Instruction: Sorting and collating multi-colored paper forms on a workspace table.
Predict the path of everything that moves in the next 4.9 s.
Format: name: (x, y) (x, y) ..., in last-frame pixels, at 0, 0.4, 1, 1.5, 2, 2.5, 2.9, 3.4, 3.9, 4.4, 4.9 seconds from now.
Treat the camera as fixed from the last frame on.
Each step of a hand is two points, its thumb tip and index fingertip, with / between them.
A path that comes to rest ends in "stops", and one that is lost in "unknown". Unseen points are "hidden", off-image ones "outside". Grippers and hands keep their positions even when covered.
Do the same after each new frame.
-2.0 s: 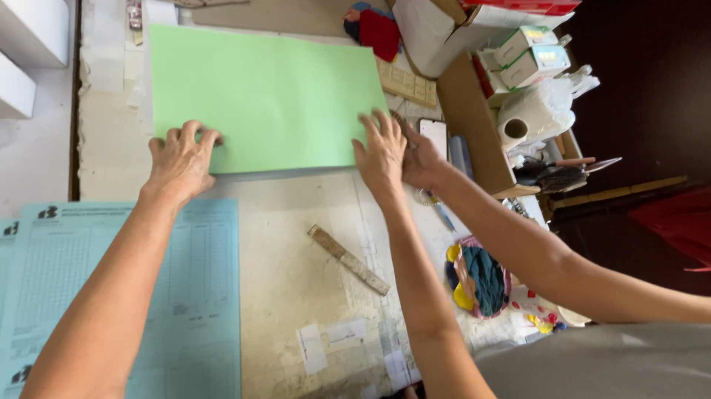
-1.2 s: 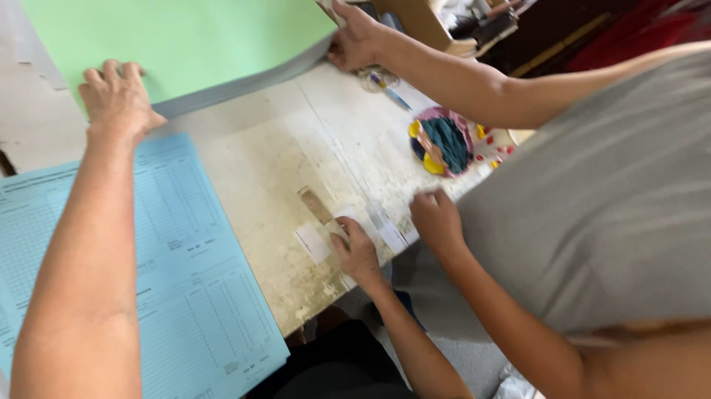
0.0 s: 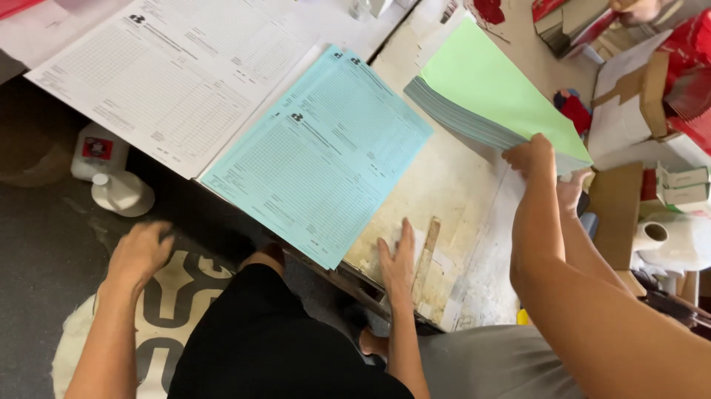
collated set of white and blue forms: hidden hidden hidden hidden hidden hidden (102, 30) (260, 71) (333, 173) (256, 77) outside
left hand: (171, 240)/(166, 224) (164, 301)/(143, 262) (142, 246)/(142, 233) (156, 270)/(162, 270) (152, 278)/(158, 278) (117, 224)/(128, 214) (71, 162)/(84, 143) (83, 141)/(93, 135) (83, 125)/(97, 120) (86, 130)/(101, 122) (129, 169)/(132, 143)
right hand: (383, 239)/(412, 220) (359, 193)/(388, 174) (482, 100)/(446, 88) (420, 192)/(423, 172) (369, 158)/(394, 135) (71, 132)/(64, 91) (111, 67)/(122, 62) (201, 201)/(205, 183) (247, 214)/(253, 211) (208, 122)/(170, 81) (181, 69)/outside

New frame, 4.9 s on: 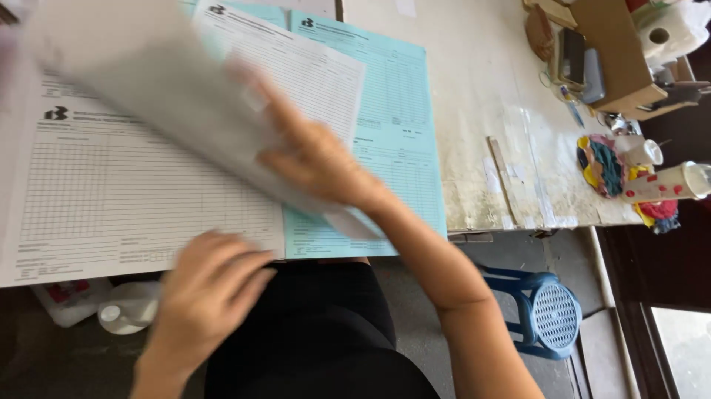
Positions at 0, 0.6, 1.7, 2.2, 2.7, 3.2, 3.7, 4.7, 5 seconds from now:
collated set of white and blue forms: (233, 100) (396, 152) (189, 125) (403, 139) (421, 162) (398, 122) (345, 148) (391, 126) (405, 96)
left hand: (265, 278)/(256, 255) (215, 280)/(211, 217) (159, 276)/(149, 249) (161, 259)/(159, 253) (187, 216)/(206, 184) (323, 259)/(324, 253) (329, 240)/(332, 227) (147, 288)/(155, 259) (157, 282)/(153, 245)
right hand: (271, 160)/(255, 103) (378, 272)/(383, 250) (267, 183)/(249, 135) (398, 252)/(398, 232) (388, 252)/(391, 245) (390, 198)/(364, 187) (356, 254)/(363, 233) (434, 190)/(427, 163) (467, 152)/(453, 122)

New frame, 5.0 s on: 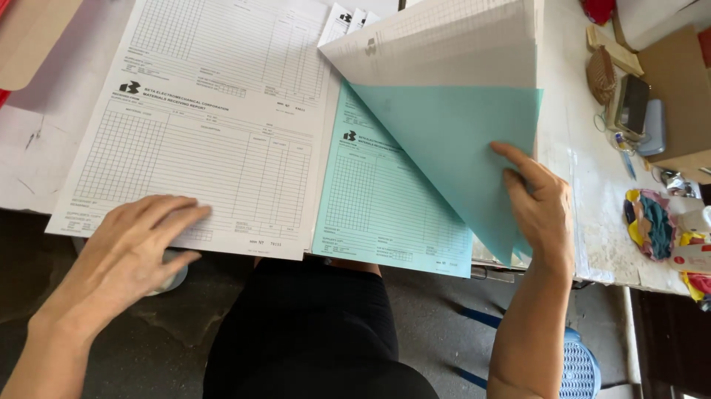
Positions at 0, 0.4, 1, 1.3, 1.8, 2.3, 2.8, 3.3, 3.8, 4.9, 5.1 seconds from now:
flat wooden folding stick: (546, 227) (546, 227) (546, 227) (546, 227) (546, 227) (546, 227) (546, 227) (546, 227) (546, 227) (546, 227) (559, 210)
collated set of white and blue forms: (455, 111) (485, 88) (411, 149) (405, 122) (485, 113) (324, 169) (385, 84) (349, 91) (375, 93) (336, 174) (328, 177)
left hand: (192, 248)/(195, 214) (195, 193)/(196, 169) (348, 255)/(353, 243) (369, 240)/(356, 231) (262, 104)/(245, 62) (175, 65)/(230, 82) (165, 94)/outside (175, 116)/(76, 10) (193, 102)/(97, 21) (206, 142)/(209, 128) (202, 147)/(203, 133)
right hand: (509, 175)/(500, 142) (567, 133)/(554, 104) (401, 234)/(388, 222) (415, 212)/(396, 202) (518, 89)/(524, 51) (461, 174)/(465, 156) (571, 176)/(653, 145) (540, 178)/(579, 158) (533, 167)/(559, 154) (510, 197)/(512, 183) (539, 232)/(543, 219)

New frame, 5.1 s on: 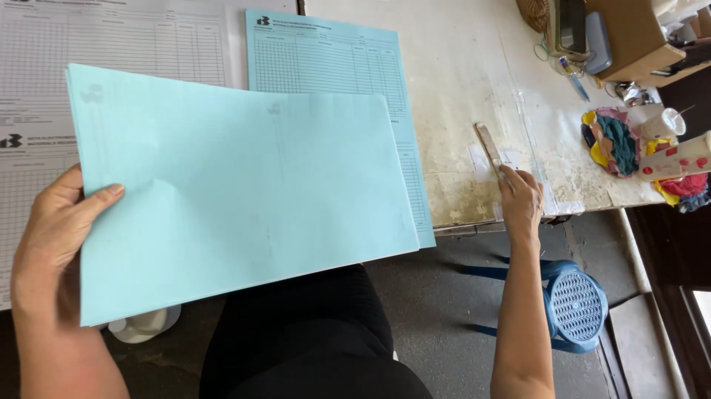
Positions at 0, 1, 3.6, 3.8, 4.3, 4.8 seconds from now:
flat wooden folding stick: (494, 164) (509, 176) stops
collated set of white and blue forms: (244, 191) (234, 179) (380, 153) stops
collated set of white and blue forms: hidden hidden (219, 128) (169, 124) (167, 130) (347, 135)
left hand: (120, 187)/(119, 173) (123, 159)/(113, 124) unknown
right hand: (502, 182)/(503, 168) (411, 162)/(412, 147) (173, 266)/(176, 240) (181, 269)/(182, 260) (231, 169)/(227, 132) (370, 238)/(380, 247)

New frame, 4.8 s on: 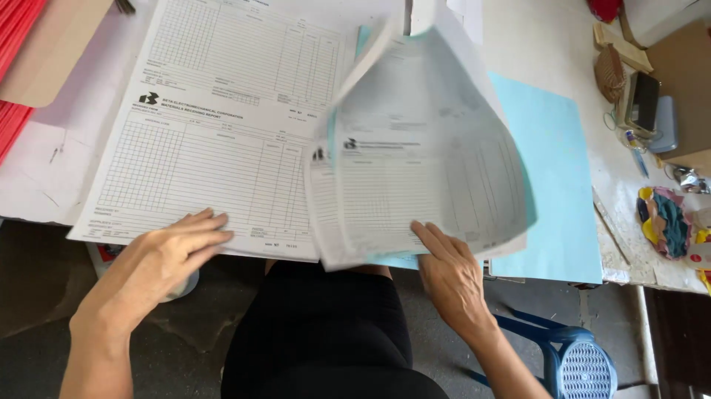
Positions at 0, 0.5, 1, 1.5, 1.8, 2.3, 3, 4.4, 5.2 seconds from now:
collated set of white and blue forms: (422, 155) (448, 171) (457, 151) (306, 157) (375, 87) (436, 168) (364, 163) (331, 100) (363, 90)
left hand: (215, 256)/(226, 232) (212, 238)/(224, 227) (249, 259)/(258, 250) (220, 260)/(219, 255) (229, 258)/(229, 218) (214, 257)/(223, 236) (312, 187)/(290, 133) (110, 64)/(114, 39) (149, 57)/(137, 47)
right hand: (422, 257)/(430, 269) (405, 284)/(420, 272) (473, 223)/(494, 195) (271, 259)/(265, 234) (434, 162)/(413, 124) (403, 280)/(414, 267) (314, 245)/(289, 217) (524, 113)/(535, 105) (520, 133)/(541, 113)

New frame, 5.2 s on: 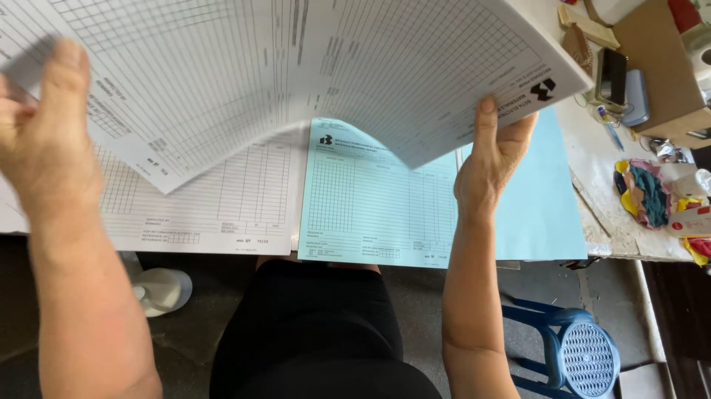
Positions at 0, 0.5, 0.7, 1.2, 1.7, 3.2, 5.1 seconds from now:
collated set of white and blue forms: (317, 72) (312, 81) (312, 89) (300, 140) (293, 150) (283, 155) (274, 149)
single blue form sheet: hidden hidden hidden hidden hidden (389, 172) (580, 210)
left hand: (89, 51)/(77, 41) (136, 109)/(84, 58) (134, 93)/(78, 29) (333, 221)/(328, 195) (348, 236)/(330, 200) (322, 208)/(334, 187) (295, 174)/(304, 147)
right hand: (484, 106)/(504, 84) (439, 136)/(463, 113) (476, 105)/(488, 81) (423, 113)/(431, 87) (454, 154)/(461, 141) (451, 158)/(462, 148) outside

